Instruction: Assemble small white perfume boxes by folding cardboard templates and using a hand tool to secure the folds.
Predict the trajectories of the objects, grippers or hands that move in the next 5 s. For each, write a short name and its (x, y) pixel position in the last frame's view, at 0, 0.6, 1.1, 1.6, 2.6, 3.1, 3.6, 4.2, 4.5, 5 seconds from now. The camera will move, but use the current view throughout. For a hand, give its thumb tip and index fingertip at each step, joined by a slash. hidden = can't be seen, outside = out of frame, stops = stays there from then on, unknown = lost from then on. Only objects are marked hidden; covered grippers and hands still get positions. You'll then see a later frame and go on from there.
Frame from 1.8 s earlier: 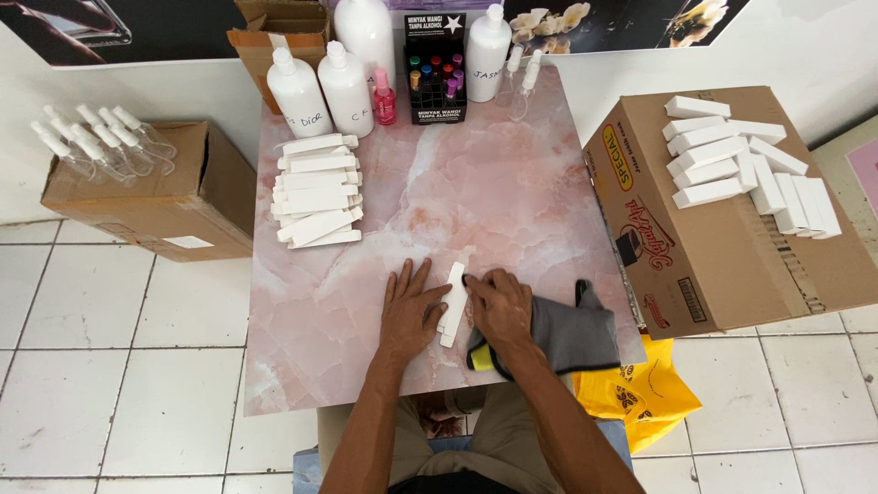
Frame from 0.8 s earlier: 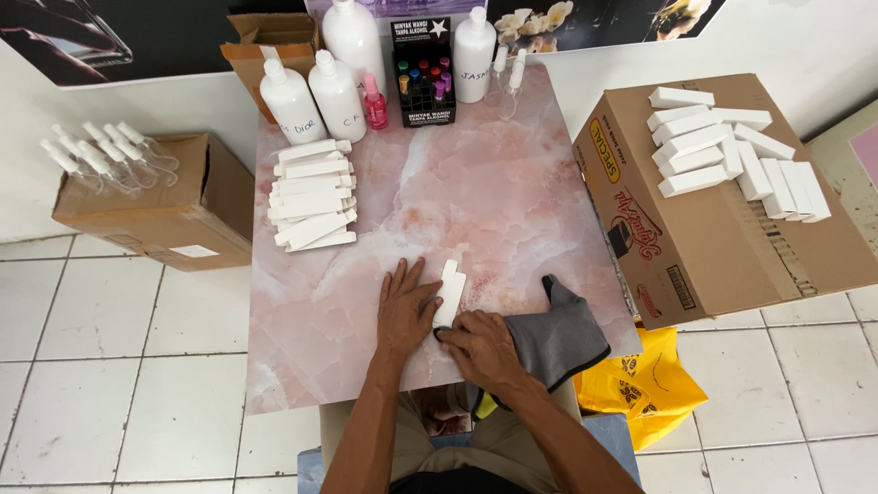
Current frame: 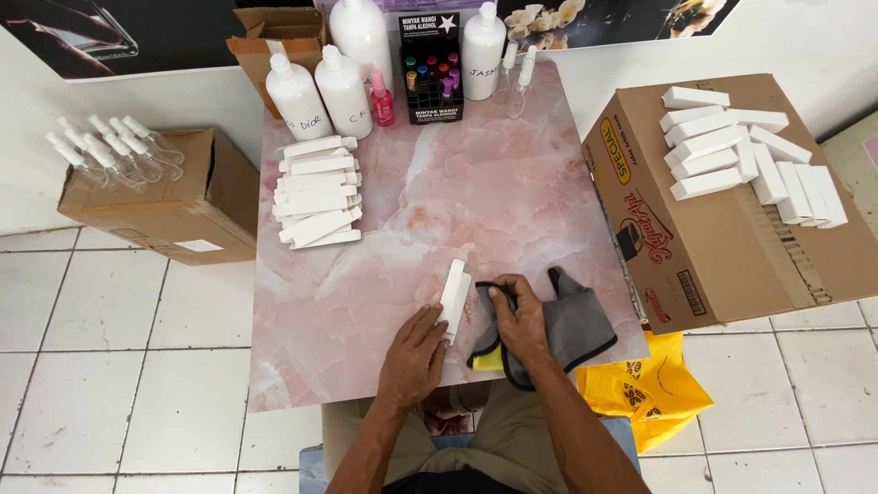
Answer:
flat white cardboard box template: (454, 299) (449, 292) (449, 294) (447, 290) (441, 292) (448, 290) (450, 289) (447, 284) (449, 286) (447, 277)
grey cloth with black trim and yellow underside: (556, 329) (551, 317) (549, 311) (545, 307) (534, 291) (547, 309) (548, 311) (550, 321) (554, 320) (560, 322)
left hand: (445, 341)/(447, 324) (466, 348)/(454, 318) (463, 355)/(457, 324) (468, 355)/(455, 320) (440, 321)/(446, 316) (446, 325)/(433, 279) (445, 323)/(436, 283) (441, 316)/(438, 282) (423, 306)/(428, 286) (443, 300)/(432, 300)
right hand: (495, 287)/(494, 282) (460, 304)/(453, 296) (457, 298)/(447, 296) (451, 305)/(445, 301) (438, 276)/(436, 277) (451, 307)/(442, 309) (457, 300)/(448, 303) (456, 314)/(450, 319) (477, 300)/(468, 299) (481, 295)/(473, 292)

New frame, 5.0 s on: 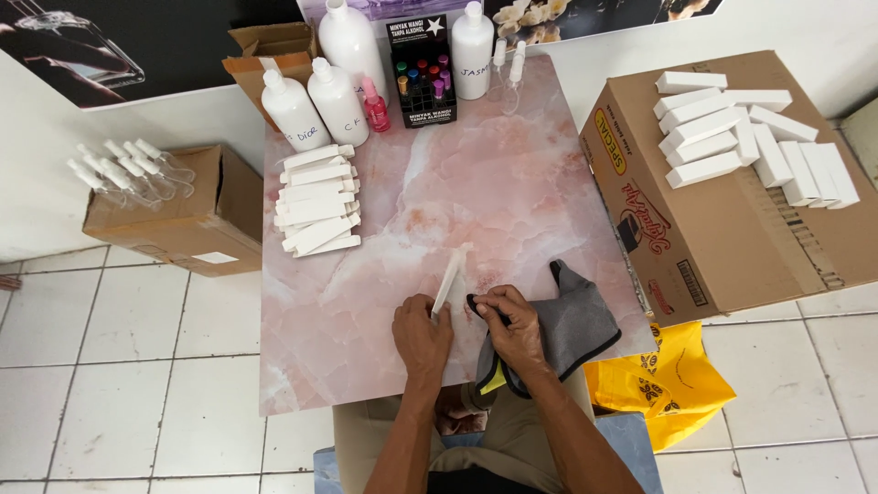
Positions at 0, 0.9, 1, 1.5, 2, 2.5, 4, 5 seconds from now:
flat white cardboard box template: (446, 284) (460, 290) (460, 292) (460, 298) (459, 299) (460, 300) (463, 298) (453, 301)
grey cloth with black trim and yellow underside: (561, 327) (560, 329) (561, 329) (556, 308) (563, 321) (561, 315) (572, 326) (546, 308)
left hand: (445, 306)/(434, 307) (453, 322)/(459, 312) (452, 320)/(459, 312) (449, 322)/(462, 311) (443, 326)/(458, 305) (444, 325)/(458, 307) (450, 320)/(457, 304) (451, 319)/(455, 313)
right hand: (479, 302)/(471, 298) (469, 302)/(463, 303) (470, 298)/(466, 298) (471, 267)/(468, 265) (474, 287)/(468, 281) (473, 282)/(468, 274) (475, 314)/(469, 316) (455, 278)/(450, 274)

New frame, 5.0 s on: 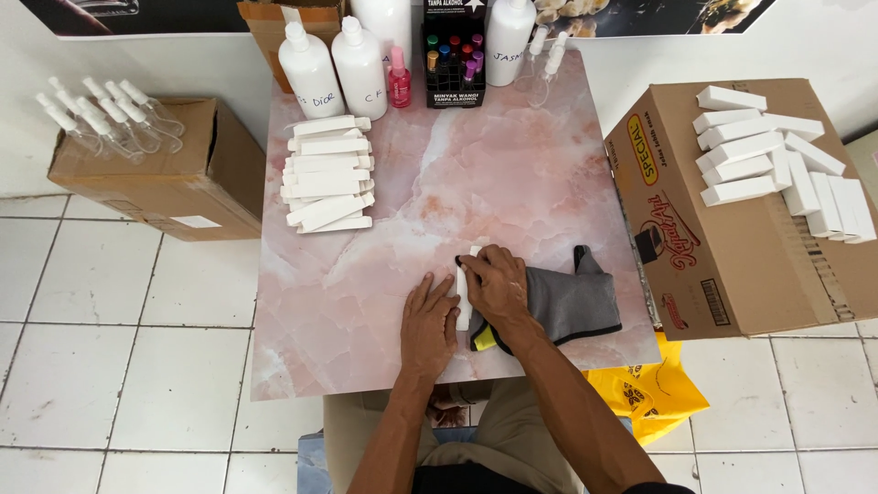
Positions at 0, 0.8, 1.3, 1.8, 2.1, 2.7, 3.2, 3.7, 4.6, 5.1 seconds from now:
grey cloth with black trim and yellow underside: (557, 303) (570, 338) (574, 335) (563, 306) (570, 312) (569, 300) (580, 323) (579, 335) (562, 312) (570, 339)
left hand: (457, 306)/(460, 300) (446, 307)/(460, 274) (465, 304)/(462, 276) (464, 305)/(461, 278) (462, 306)/(462, 282) (452, 310)/(467, 290) (455, 308)/(465, 290) (457, 304)/(458, 280) (456, 304)/(444, 267) (447, 311)/(456, 272)
right hand: (466, 265)/(461, 260) (468, 318)/(470, 330) (481, 303)/(473, 298) (479, 254)/(476, 251) (477, 271)/(477, 265) (489, 254)/(486, 253) (480, 305)/(475, 306) (480, 307)/(475, 309) (465, 283)/(462, 277) (469, 323)/(470, 333)

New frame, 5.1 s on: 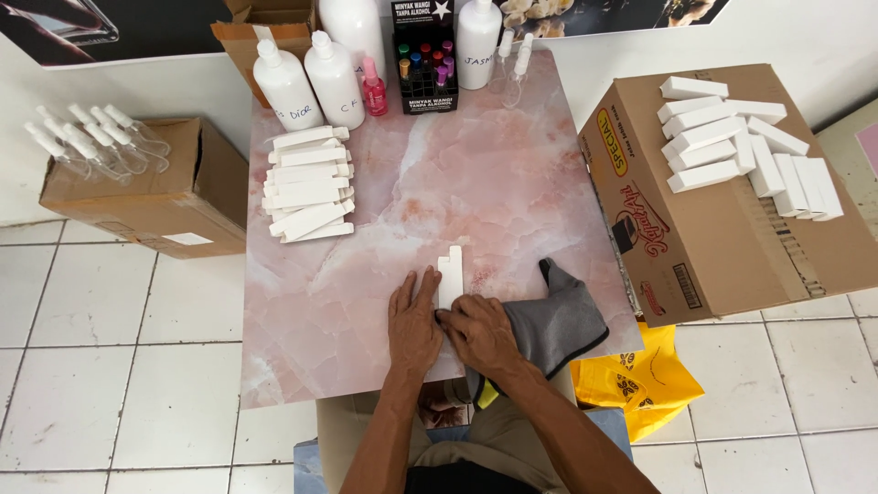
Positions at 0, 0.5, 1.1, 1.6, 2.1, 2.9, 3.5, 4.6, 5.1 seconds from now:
flat white cardboard box template: (450, 284) (452, 284) (454, 273) (459, 277) (461, 280) (479, 305) (491, 298) stops
grey cloth with black trim and yellow underside: (546, 328) (556, 330) (545, 286) (563, 314) (571, 328) (577, 341) (583, 362) (589, 339) (584, 343)
left hand: (428, 308)/(435, 270) (451, 304)/(437, 275) (452, 298)/(434, 284) (461, 296)/(436, 284) (441, 297)/(442, 289) (463, 333)/(472, 315) (475, 318)/(472, 313) stops
right hand: (447, 318)/(449, 328) (462, 306)/(454, 300) (472, 237)/(466, 230) (493, 265)/(491, 255) (495, 278)/(494, 270) (490, 292)/(484, 289) (487, 323)/(483, 319) (497, 296)/(492, 295) (492, 305)/(486, 302)

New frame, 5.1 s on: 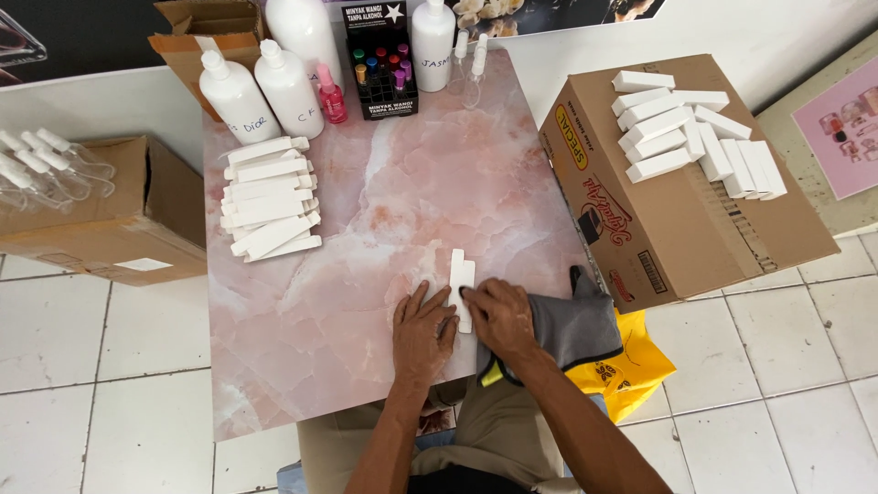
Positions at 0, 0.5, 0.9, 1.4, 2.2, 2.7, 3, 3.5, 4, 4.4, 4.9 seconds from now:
flat white cardboard box template: (462, 288) (464, 291) (465, 288) (465, 284) (440, 284) (442, 287) (447, 296) stops
grey cloth with black trim and yellow underside: (560, 328) (567, 343) (560, 334) (555, 300) (563, 309) (554, 316) (553, 314) (535, 294) (560, 321) (551, 304) (534, 288)
left hand: (456, 319)/(456, 310) (457, 321)/(454, 299) (459, 319)/(457, 302) (463, 316)/(454, 300) (427, 309)/(436, 311) (438, 321)/(450, 308) (448, 315)/(449, 310) (442, 316)/(440, 305) stops
right hand: (468, 299)/(462, 297) (467, 335)/(465, 343) (463, 301)/(456, 300) (474, 248)/(469, 242) (497, 249)/(495, 244) (459, 297)/(454, 296) (456, 291)/(450, 292) (442, 266)/(435, 266) (461, 318)/(454, 321) (456, 286)/(448, 290) (444, 260)/(442, 254)

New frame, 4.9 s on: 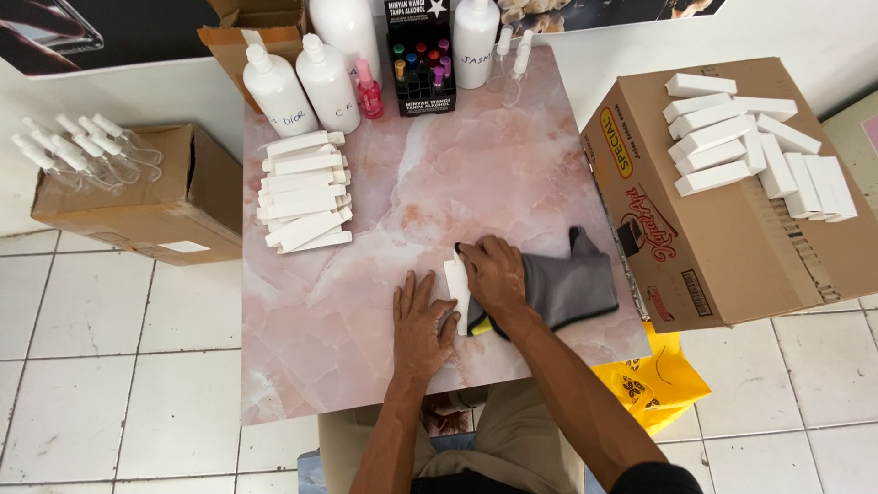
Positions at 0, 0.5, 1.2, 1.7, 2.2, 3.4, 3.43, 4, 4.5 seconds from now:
grey cloth with black trim and yellow underside: (554, 290) (568, 325) (552, 300) (566, 329) (573, 331) (572, 313) (572, 314) (574, 324) (572, 288)
left hand: (457, 314)/(454, 305) (459, 314)/(436, 272) (455, 313)/(437, 267) (444, 304)/(443, 271) stops
right hand: (463, 255)/(462, 250) (468, 311)/(459, 313) (456, 282)/(452, 281) (466, 322)/(460, 325) (476, 309)/(467, 312) (470, 301)/(465, 304) (471, 304)/(467, 307) (468, 320)/(463, 325) (482, 257)/(476, 253)

